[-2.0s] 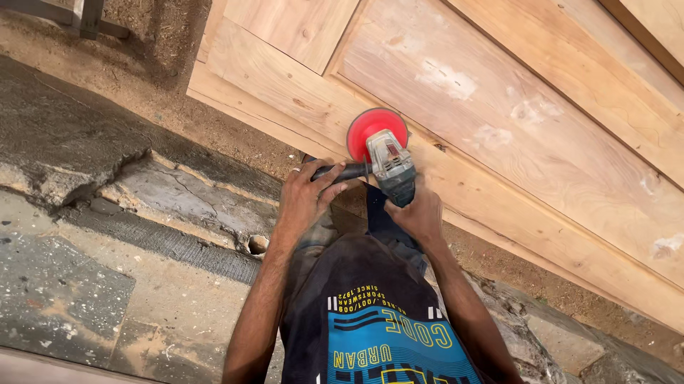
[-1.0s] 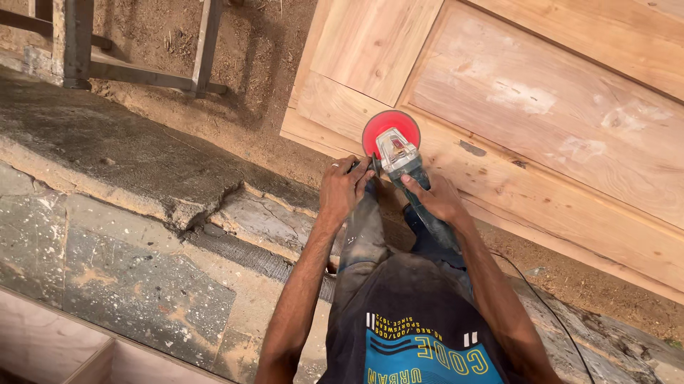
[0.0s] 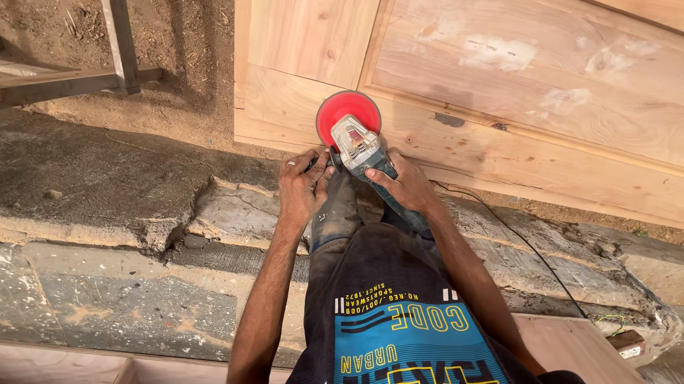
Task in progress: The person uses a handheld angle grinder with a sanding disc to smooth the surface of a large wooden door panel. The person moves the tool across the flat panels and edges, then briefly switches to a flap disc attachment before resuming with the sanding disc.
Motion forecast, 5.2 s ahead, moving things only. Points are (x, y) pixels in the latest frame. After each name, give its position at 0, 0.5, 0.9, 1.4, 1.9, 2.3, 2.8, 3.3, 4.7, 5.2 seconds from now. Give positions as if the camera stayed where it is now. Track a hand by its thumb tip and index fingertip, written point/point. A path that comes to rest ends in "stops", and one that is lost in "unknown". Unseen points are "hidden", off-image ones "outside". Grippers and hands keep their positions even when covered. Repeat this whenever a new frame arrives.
angle grinder with red sanding disc: (363, 155) (438, 178) (488, 189) (490, 176) (572, 196) (571, 214) (485, 189) (514, 187) (642, 205) (682, 221)
left hand: (332, 170)/(327, 151) (406, 192)/(404, 174) (439, 195)/(454, 177) (453, 182)/(467, 169) (530, 203)/(553, 193) (532, 203)/(565, 193) (447, 181)/(471, 171) (489, 198)/(492, 189) (616, 215)/(636, 203) (656, 232)/(661, 223)
right hand: (369, 172)/(383, 163) (445, 197)/(450, 190) (488, 204)/(477, 194) (496, 191)/(491, 187) (577, 214)/(559, 203) (571, 232)/(534, 223) (485, 206)/(467, 194) (520, 205)/(511, 195) (649, 224)/(622, 215) outside/(663, 224)

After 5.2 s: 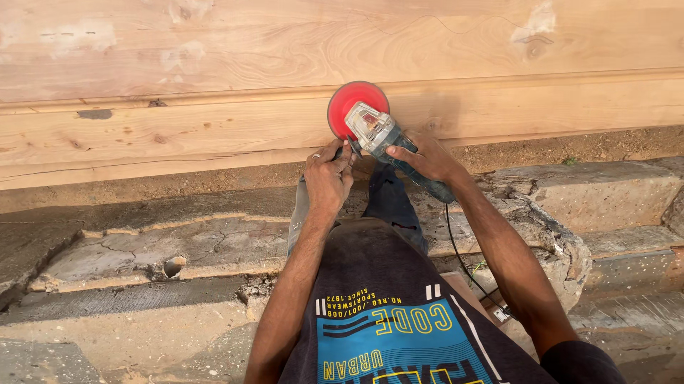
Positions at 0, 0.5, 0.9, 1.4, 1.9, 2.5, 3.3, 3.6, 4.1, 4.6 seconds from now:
angle grinder with red sanding disc: (379, 137) (462, 134) (527, 139) (466, 152) (413, 155) (354, 159) (301, 158) (353, 151) (471, 142) (582, 143)
left hand: (349, 157)/(349, 145) (435, 155)/(437, 145) (479, 150)/(499, 129) (435, 139)/(456, 131) (382, 144)/(397, 135) (316, 157)/(330, 140) (275, 183)/(271, 172) (330, 174)/(328, 164) (446, 166)/(447, 158) (537, 169)/(547, 149)
right hand: (389, 149)/(394, 146) (473, 147)/(472, 137) (531, 152)/(508, 157) (468, 167)/(442, 166) (416, 171)/(395, 166) (352, 175)/(345, 168) (308, 179)/(331, 169) (365, 169)/(377, 162) (485, 158)/(488, 152) (590, 156)/(572, 153)

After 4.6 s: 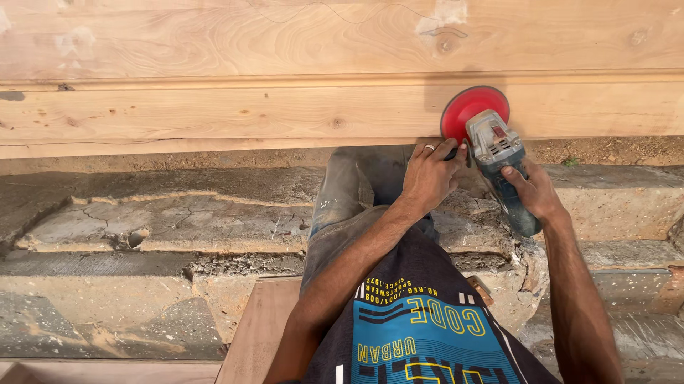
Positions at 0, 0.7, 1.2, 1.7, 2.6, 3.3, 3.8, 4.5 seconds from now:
angle grinder with red sanding disc: (497, 150) (486, 131) (630, 123) outside (522, 159) (529, 150) outside outside
left hand: (449, 175)/(459, 154) (447, 152)/(455, 136) (591, 146)/(598, 139) (663, 148)/outside (473, 151)/(502, 140) (494, 173)/(502, 157) outside outside
right hand: (501, 166)/(494, 160) (498, 148)/(497, 139) (642, 145)/(624, 141) outside/(653, 177) (522, 175)/(495, 167) (542, 170)/(534, 162) outside outside

